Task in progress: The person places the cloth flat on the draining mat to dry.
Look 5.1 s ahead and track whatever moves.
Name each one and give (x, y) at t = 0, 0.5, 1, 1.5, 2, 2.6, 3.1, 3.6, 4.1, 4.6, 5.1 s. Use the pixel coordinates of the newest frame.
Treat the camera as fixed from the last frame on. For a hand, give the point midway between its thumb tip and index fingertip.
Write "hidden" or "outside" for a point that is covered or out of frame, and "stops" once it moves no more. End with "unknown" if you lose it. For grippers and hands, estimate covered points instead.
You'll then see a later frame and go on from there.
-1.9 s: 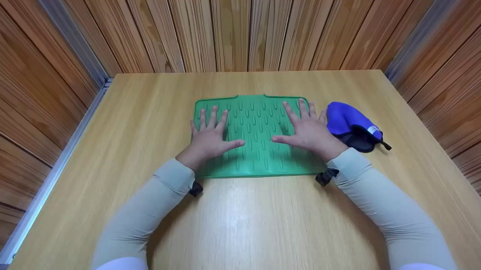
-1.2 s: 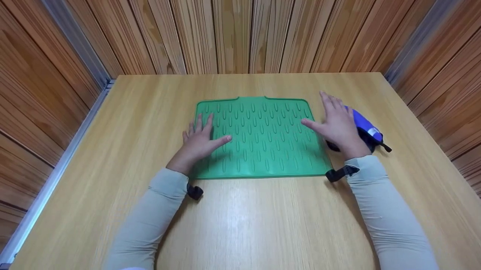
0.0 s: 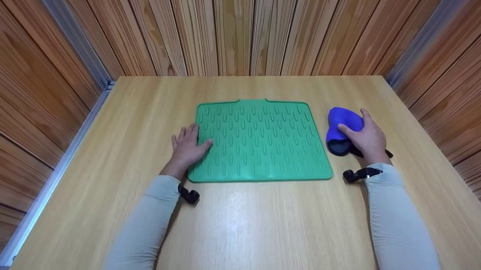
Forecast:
blue cloth with black trim: (348, 130) (348, 131) (348, 132) (348, 132) (351, 129) (353, 124) (353, 120) (348, 118) (344, 117) (338, 117) (327, 118)
right hand: (355, 116) (352, 120) (354, 121) (357, 119) (363, 114) (367, 107) (367, 103) (363, 101) (359, 99) (353, 99) (341, 99)

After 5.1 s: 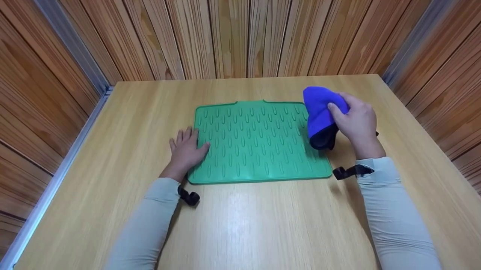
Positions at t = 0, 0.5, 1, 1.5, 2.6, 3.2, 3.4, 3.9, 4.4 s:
blue cloth with black trim: (324, 116) (311, 112) (296, 113) (280, 115) (257, 130) (253, 139) stops
right hand: (337, 98) (325, 93) (308, 94) (292, 97) (266, 111) (262, 125) (261, 127) (261, 127) (261, 119)

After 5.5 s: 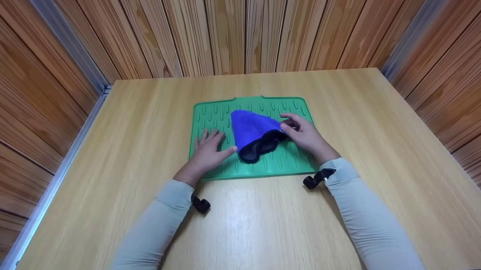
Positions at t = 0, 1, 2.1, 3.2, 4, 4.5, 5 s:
blue cloth with black trim: (256, 133) (255, 132) (256, 129) (257, 120) (258, 130) stops
left hand: (234, 140) (231, 137) (216, 130) (213, 119) (220, 128) (215, 126) (214, 122)
right hand: (284, 121) (291, 127) (297, 121) (310, 105) (304, 116) (301, 115) (307, 111)

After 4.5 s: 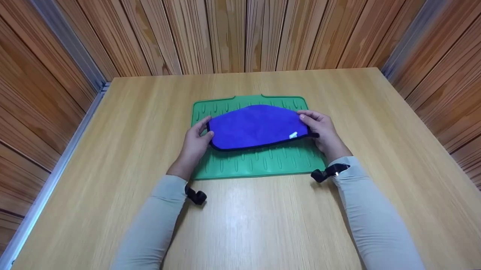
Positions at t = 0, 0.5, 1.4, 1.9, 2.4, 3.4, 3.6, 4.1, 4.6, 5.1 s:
blue cloth with black trim: (257, 127) (259, 126) (255, 133) (255, 131) (255, 136) (256, 142) stops
right hand: (301, 114) (308, 110) (300, 111) (303, 112) (294, 119) (294, 123) (294, 121) (300, 118) (297, 122) (296, 124)

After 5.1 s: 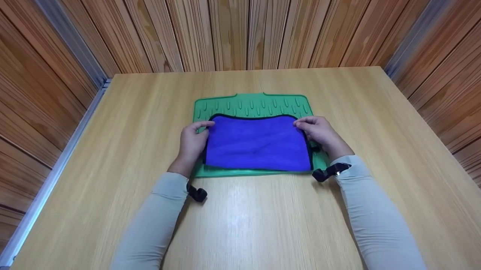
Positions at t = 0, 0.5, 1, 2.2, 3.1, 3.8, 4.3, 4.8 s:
blue cloth with black trim: (257, 143) (256, 140) (256, 140) (253, 125) stops
left hand: (215, 127) (214, 124) (214, 121) (212, 105) (218, 103) (220, 108) (216, 109) (217, 124)
right hand: (299, 123) (299, 119) (299, 117) (292, 97) (286, 102) (286, 101) (291, 106) (297, 117)

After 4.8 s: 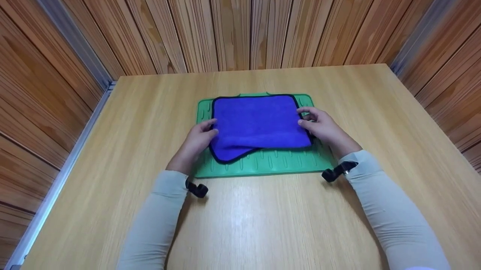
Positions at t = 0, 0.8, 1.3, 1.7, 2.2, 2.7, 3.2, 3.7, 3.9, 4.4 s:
left hand: (220, 125) (219, 132) (216, 131) (216, 132) (215, 134) (217, 140) (219, 148) (218, 135) (219, 127) (216, 121)
right hand: (301, 116) (301, 137) (305, 129) (304, 133) (301, 146) (300, 149) (301, 153) (303, 136) (301, 125) (302, 115)

